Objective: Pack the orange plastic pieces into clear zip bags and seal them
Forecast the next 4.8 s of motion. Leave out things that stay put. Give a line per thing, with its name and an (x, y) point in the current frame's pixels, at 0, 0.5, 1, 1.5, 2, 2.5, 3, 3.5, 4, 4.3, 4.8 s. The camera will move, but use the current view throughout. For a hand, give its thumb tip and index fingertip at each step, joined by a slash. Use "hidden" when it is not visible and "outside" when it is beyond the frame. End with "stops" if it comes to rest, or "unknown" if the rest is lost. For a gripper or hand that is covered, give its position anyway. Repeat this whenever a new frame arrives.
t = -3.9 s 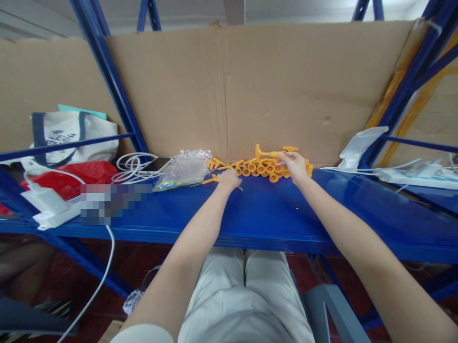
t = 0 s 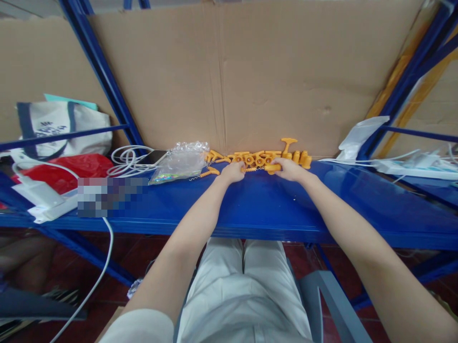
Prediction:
orange T-handle with metal spiral: (249, 169) (252, 169) (250, 167) (250, 168) (251, 166) (250, 166) (251, 166) (251, 166) (255, 162) (269, 136) (255, 150)
orange plastic corkscrew sleeve: (273, 168) (268, 168) (265, 166) (266, 167) (266, 166) (265, 166) (264, 166) (265, 167) (270, 158) (284, 138) (259, 155)
left hand: (241, 171)/(244, 170) (247, 171)/(248, 170) (244, 171)/(246, 170) (244, 171)/(247, 168) (244, 170)/(248, 167) (244, 169)/(247, 167) (244, 170)/(247, 167) (244, 170)/(247, 167) (243, 162)/(240, 149) (221, 170)/(224, 166) (218, 172)/(220, 170)
right hand: (275, 171)/(268, 167) (267, 171)/(260, 166) (266, 170)/(267, 163) (268, 154)/(271, 173) (266, 157)/(270, 172) (264, 162)/(268, 168) (262, 163)/(267, 167) (264, 156)/(268, 173) (272, 152)/(277, 155) (277, 139)/(284, 136) (258, 153)/(254, 146)

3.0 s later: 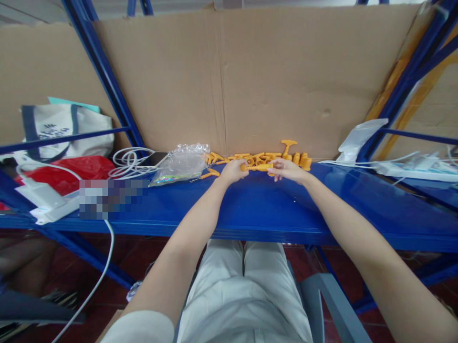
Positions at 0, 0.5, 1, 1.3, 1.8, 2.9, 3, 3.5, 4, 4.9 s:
orange T-handle with metal spiral: (251, 168) (251, 168) (256, 164) (269, 139) (256, 152) (257, 154) (257, 154) (257, 154) (257, 154) hidden
orange plastic corkscrew sleeve: (265, 168) (265, 169) (270, 160) (284, 140) (259, 157) (257, 159) (257, 159) (257, 159) (257, 159) hidden
orange T-handle with metal spiral: (208, 175) (208, 175) (208, 175) (211, 175) (217, 174) (236, 182) (236, 182) (236, 182) (240, 180) (241, 171)
orange plastic corkscrew sleeve: (306, 164) (306, 164) (306, 164) (306, 164) (306, 164) (305, 163) (305, 163) (303, 170) (302, 170) (270, 169)
left hand: (244, 172)/(248, 168) (245, 172)/(248, 169) (244, 164)/(241, 150) (222, 172)/(224, 167) (219, 173)/(221, 171) (229, 177)/(233, 174) (230, 176)/(233, 175) (232, 175)/(233, 178) (235, 182)/(236, 180) (235, 176)/(237, 169)
right hand: (263, 165)/(268, 169) (265, 158)/(268, 175) (273, 154)/(277, 156) (278, 141)/(284, 138) (258, 155)/(255, 148) (302, 166)/(304, 158) (302, 166)/(305, 158) (297, 172)/(304, 168) (294, 171)/(301, 167) (271, 174)/(267, 168)

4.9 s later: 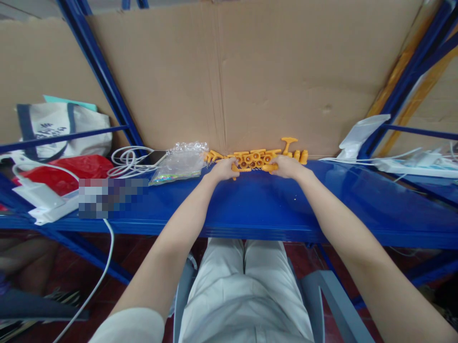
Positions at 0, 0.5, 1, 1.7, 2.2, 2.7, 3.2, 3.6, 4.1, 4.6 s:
orange plastic corkscrew sleeve: (270, 167) (262, 168) stops
left hand: (235, 174)/(237, 167) (237, 173)/(238, 165) (236, 172)/(239, 166) (238, 171)/(239, 164) (238, 171)/(239, 165) (238, 171)/(239, 165) (238, 171)/(240, 164) (239, 171)/(240, 164) (240, 171)/(242, 168) (245, 171)/(247, 168)
right hand: (271, 172)/(267, 166) (262, 172)/(257, 166) (260, 172)/(258, 163) (261, 167)/(264, 163) (260, 162)/(263, 169) (261, 160)/(263, 171) (260, 160)/(264, 172) (258, 166)/(265, 171) (259, 166)/(264, 170) (265, 157)/(264, 168)

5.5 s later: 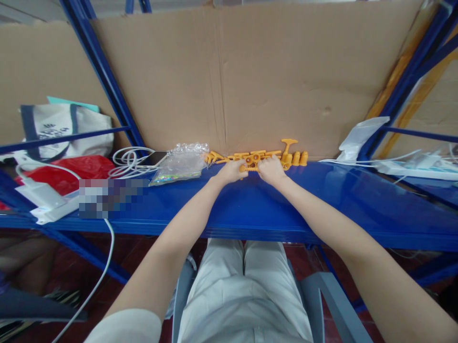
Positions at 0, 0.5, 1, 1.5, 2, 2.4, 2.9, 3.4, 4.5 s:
orange T-handle with metal spiral: (250, 169) (253, 170) (252, 170) (252, 168) (251, 170) (252, 169) (245, 166) (245, 168) (271, 151)
orange plastic corkscrew sleeve: (263, 169) (263, 171) (263, 170) (264, 168) (263, 171) (263, 171) (261, 166) (260, 168) (277, 160)
left hand: (243, 173)/(246, 171) (247, 174)/(250, 169) (245, 174)/(247, 171) (246, 172)/(247, 169) (245, 174)/(245, 173) (246, 174)/(248, 169) (241, 170)/(242, 169) (239, 171)/(241, 168) (224, 171)/(219, 164)
right hand: (260, 169)/(260, 167) (263, 171)/(263, 170) (262, 169)/(263, 169) (263, 166)/(263, 165) (262, 171)/(263, 169) (262, 173)/(263, 171) (261, 171)/(257, 164) (257, 173)/(259, 174) (276, 156)/(280, 153)

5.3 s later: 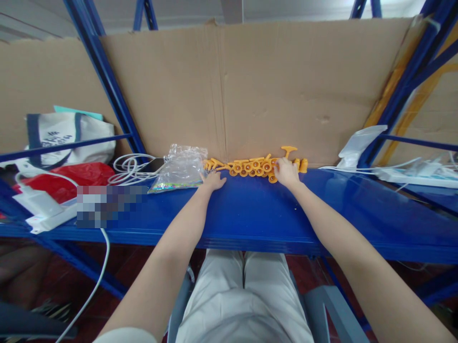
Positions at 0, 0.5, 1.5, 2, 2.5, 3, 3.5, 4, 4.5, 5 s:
orange T-handle with metal spiral: (223, 168) (223, 168) (223, 168) (224, 169) (231, 176) (238, 180) (234, 184) (241, 186) (241, 183) (241, 181)
orange plastic corkscrew sleeve: (304, 166) (304, 166) (304, 166) (304, 166) (304, 166) (304, 165) (292, 169) (286, 172) (278, 174) (269, 177)
left hand: (225, 177)/(222, 175) (229, 177)/(227, 173) (213, 172)/(214, 170) (220, 166)/(222, 166) (232, 185)/(233, 185) (236, 183)/(242, 183) (227, 184)/(235, 181) (231, 190)/(235, 187) (233, 187)/(236, 182) (234, 186)/(236, 181)
right hand: (276, 166)/(273, 165) (278, 166)/(274, 164) (279, 167)/(274, 167) (281, 166)/(276, 166) (312, 166)/(309, 162) (303, 165)/(301, 154) (292, 167)/(290, 164) unknown

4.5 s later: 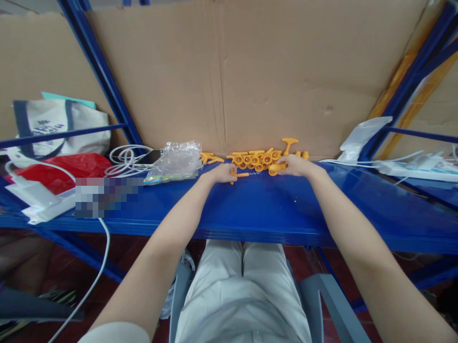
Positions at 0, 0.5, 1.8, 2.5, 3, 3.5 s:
orange plastic corkscrew sleeve: (278, 167) (269, 170) (261, 169) stops
left hand: (233, 180)/(235, 175) (233, 178)/(236, 174) (238, 175)/(240, 169) stops
right hand: (280, 172)/(274, 167) (269, 175)/(267, 172) (264, 174)/(261, 166) (262, 165)/(264, 170) (261, 169)/(263, 168) (262, 170)/(262, 166)

